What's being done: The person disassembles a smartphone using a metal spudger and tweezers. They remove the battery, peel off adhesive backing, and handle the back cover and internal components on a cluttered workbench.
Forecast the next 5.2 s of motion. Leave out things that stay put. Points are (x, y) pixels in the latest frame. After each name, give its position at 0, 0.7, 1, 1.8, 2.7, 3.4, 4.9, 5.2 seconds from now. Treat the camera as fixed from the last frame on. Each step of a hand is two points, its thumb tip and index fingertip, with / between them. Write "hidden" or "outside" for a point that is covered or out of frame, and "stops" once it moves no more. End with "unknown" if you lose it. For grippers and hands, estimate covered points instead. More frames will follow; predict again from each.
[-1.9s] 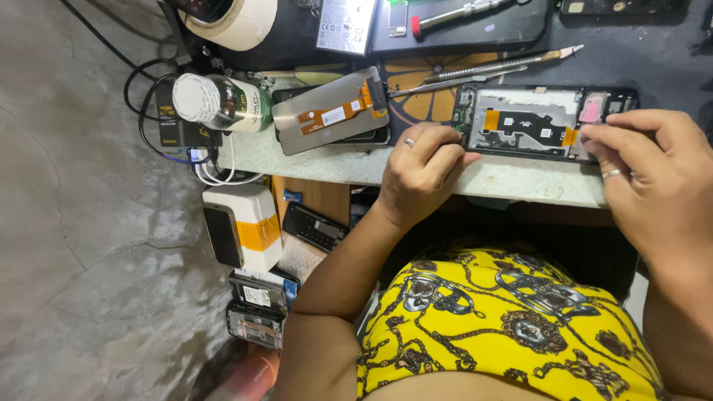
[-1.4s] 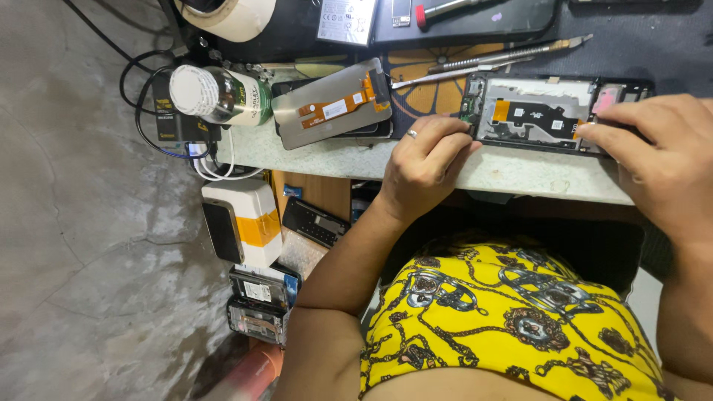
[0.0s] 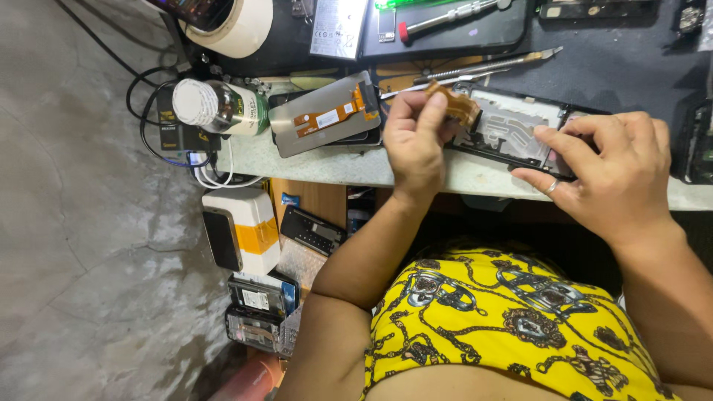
black and silver phone midframe: (535, 136) (529, 137) (528, 137) (547, 104) (457, 71) (450, 73) (530, 123) (530, 123)
display panel with black and orange flex cable: (457, 108) (490, 122) (490, 122) (490, 122) (490, 122) (490, 122) (573, 161) (538, 168)
left hand: (437, 98)/(437, 99) (471, 167)/(475, 95) (474, 169)/(520, 73) (488, 156)/(416, 43) (396, 109)/(462, 103) (390, 105)/(461, 99) (493, 148)/(498, 111) (490, 197)/(509, 152)
right hand: (521, 173)/(544, 135) (525, 170)/(567, 123) (529, 173)/(582, 126) (532, 175)/(537, 140) (536, 158)/(546, 123) (560, 162)/(558, 126) (650, 178)/(632, 189) (615, 166)/(600, 194)

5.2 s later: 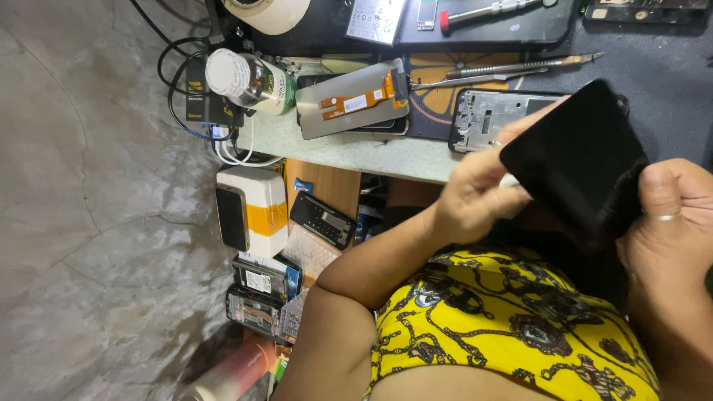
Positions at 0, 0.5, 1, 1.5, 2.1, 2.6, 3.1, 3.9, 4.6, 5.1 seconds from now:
display panel with black and orange flex cable: (579, 162) (546, 170) (528, 144) (523, 107) (532, 130) (533, 136) (536, 137) outside outside outside
left hand: (520, 189)/(548, 144) (523, 179)/(528, 149) (446, 128)/(474, 110) (536, 189)/(527, 130) (458, 125)/(459, 106) (447, 104)/(457, 109) (449, 106)/(462, 107) (634, 55)/outside (630, 59)/outside (631, 60)/outside
right hand: (654, 171)/(632, 199) (587, 168)/(581, 149) (581, 153)/(570, 122) (591, 138)/(588, 104) (592, 157)/(592, 127) (600, 156)/(597, 127) (600, 157)/(614, 148) outside outside outside

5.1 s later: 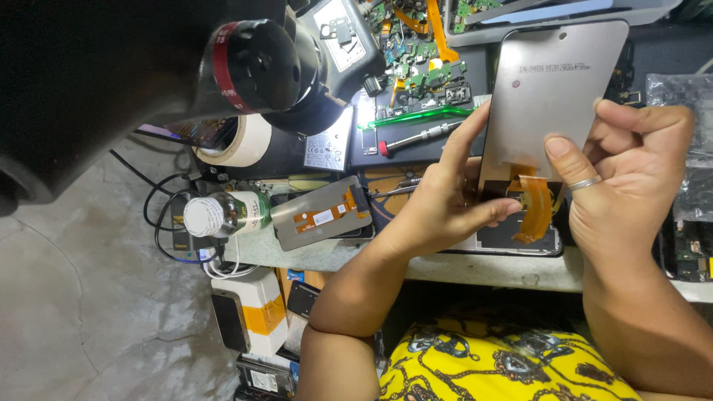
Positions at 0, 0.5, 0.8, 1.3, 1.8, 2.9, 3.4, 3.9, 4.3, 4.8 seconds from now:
display panel with black and orange flex cable: (549, 115) (547, 117) (547, 118) (551, 116) (553, 114) (480, 134) (476, 135) stops
left hand: (515, 209)/(487, 103) (514, 209)/(486, 103) (514, 209)/(487, 106) (513, 210)/(488, 113) (515, 211)/(490, 112) (485, 161)/(455, 110) (481, 156)/(454, 118) (476, 154)/(452, 119) (479, 159)/(457, 121) (475, 151)/(453, 116)
right hand: (557, 152)/(609, 126) (557, 154)/(609, 128) (556, 153)/(608, 130) (556, 148)/(614, 130) (559, 153)/(612, 129) (489, 212)/(544, 84) (509, 174)/(511, 118) (506, 221)/(499, 111) (505, 201)/(503, 127) (519, 182)/(502, 125)

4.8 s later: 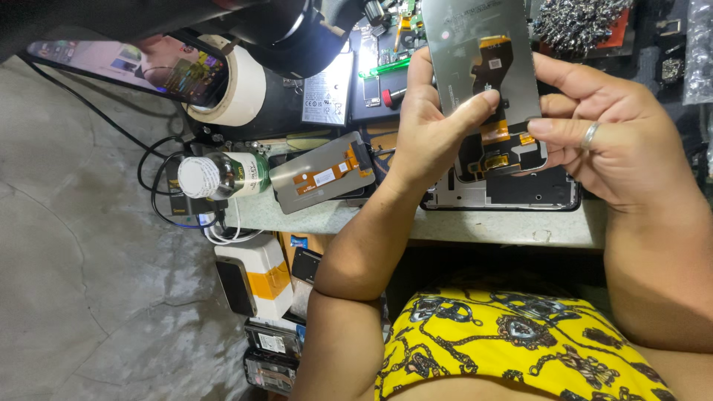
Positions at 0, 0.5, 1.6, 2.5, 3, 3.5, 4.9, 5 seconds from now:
display panel with black and orange flex cable: (486, 76) (484, 77) (479, 67) (292, 186) (289, 182) (301, 176) (296, 176) (296, 176)
left hand: (488, 94)/(463, 56) (488, 95)/(461, 55) (496, 99)/(456, 47) (263, 211)/(243, 200) (279, 204)/(247, 192) (301, 204)/(271, 187) (421, 190)/(415, 188) (403, 185)/(399, 182)
right hand: (539, 126)/(521, 59) (539, 118)/(522, 59) (521, 156)/(530, 43) (421, 187)/(407, 139) (353, 195)/(339, 172) (352, 189)/(346, 180) (558, 187)/(558, 210) (560, 173)/(553, 193)

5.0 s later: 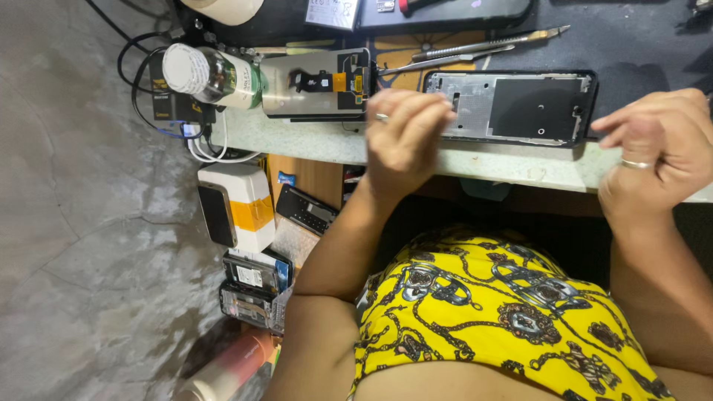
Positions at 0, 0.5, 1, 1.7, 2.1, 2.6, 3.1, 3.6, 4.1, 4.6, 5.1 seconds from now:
black and silver phone midframe: (509, 108) (525, 108) (522, 111) (519, 111) (527, 126) (532, 121) (535, 121) (535, 121) (537, 123) (549, 118) (545, 119)
silver precision craft knife: (492, 45) (506, 43) (520, 48) (394, 141) (377, 125) (425, 158) (422, 161) (426, 165) (428, 169) (440, 176) (439, 172)
left hand: (450, 110)/(448, 104) (460, 58)/(462, 56) (487, 53)/(484, 46) (392, 165)/(398, 131) (405, 119)/(405, 102) (447, 142)/(447, 123) (444, 147)/(447, 127) (450, 150)/(451, 131) (452, 149)/(453, 132) (459, 144)/(466, 123) (461, 137)/(470, 122)
right hand: (636, 119)/(612, 147) (539, 129)/(563, 105) (510, 153)/(532, 105) (484, 160)/(487, 97) (492, 162)/(504, 104) (491, 162)/(506, 104) (493, 161)/(508, 103) (494, 163)/(509, 105) (495, 161)/(511, 106) (494, 157)/(512, 100) (496, 158)/(512, 100)

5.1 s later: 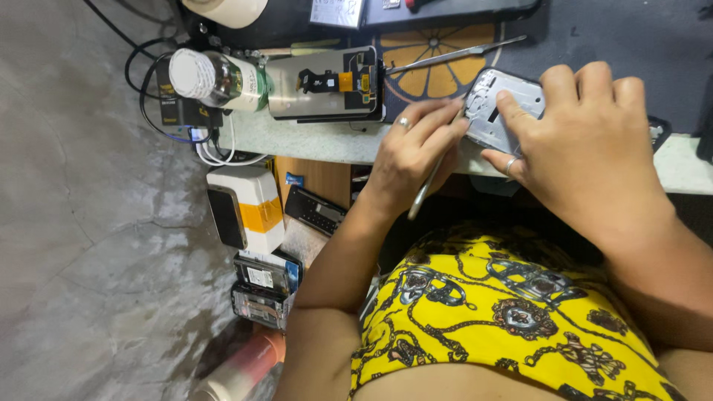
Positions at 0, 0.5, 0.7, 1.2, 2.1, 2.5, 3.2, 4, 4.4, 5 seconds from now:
black and silver phone midframe: (537, 116) (536, 114) (537, 116) (536, 117) (538, 112) (539, 114) (564, 97) (566, 97) (568, 95) (554, 107)
silver precision craft knife: (433, 173) (438, 167) (446, 154) (451, 140) (410, 182) (416, 160) (406, 169) (411, 170) (412, 168) (415, 183)
left hand: (455, 135)/(463, 119) (457, 141)/(464, 117) (467, 127)/(473, 104) (474, 114)/(477, 91) (435, 148)/(440, 133) (445, 127)/(449, 118) (433, 155)/(439, 128) (436, 158)/(443, 133) (438, 155)/(444, 131) (445, 151)/(452, 141)
right hand: (492, 156)/(505, 95) (493, 156)/(504, 96) (493, 156)/(504, 96) (491, 155)/(502, 99) (512, 167)/(490, 131) (509, 157)/(488, 125) (526, 138)/(511, 129) (527, 140)/(510, 130) (530, 137)/(511, 127) (522, 153)/(497, 141)

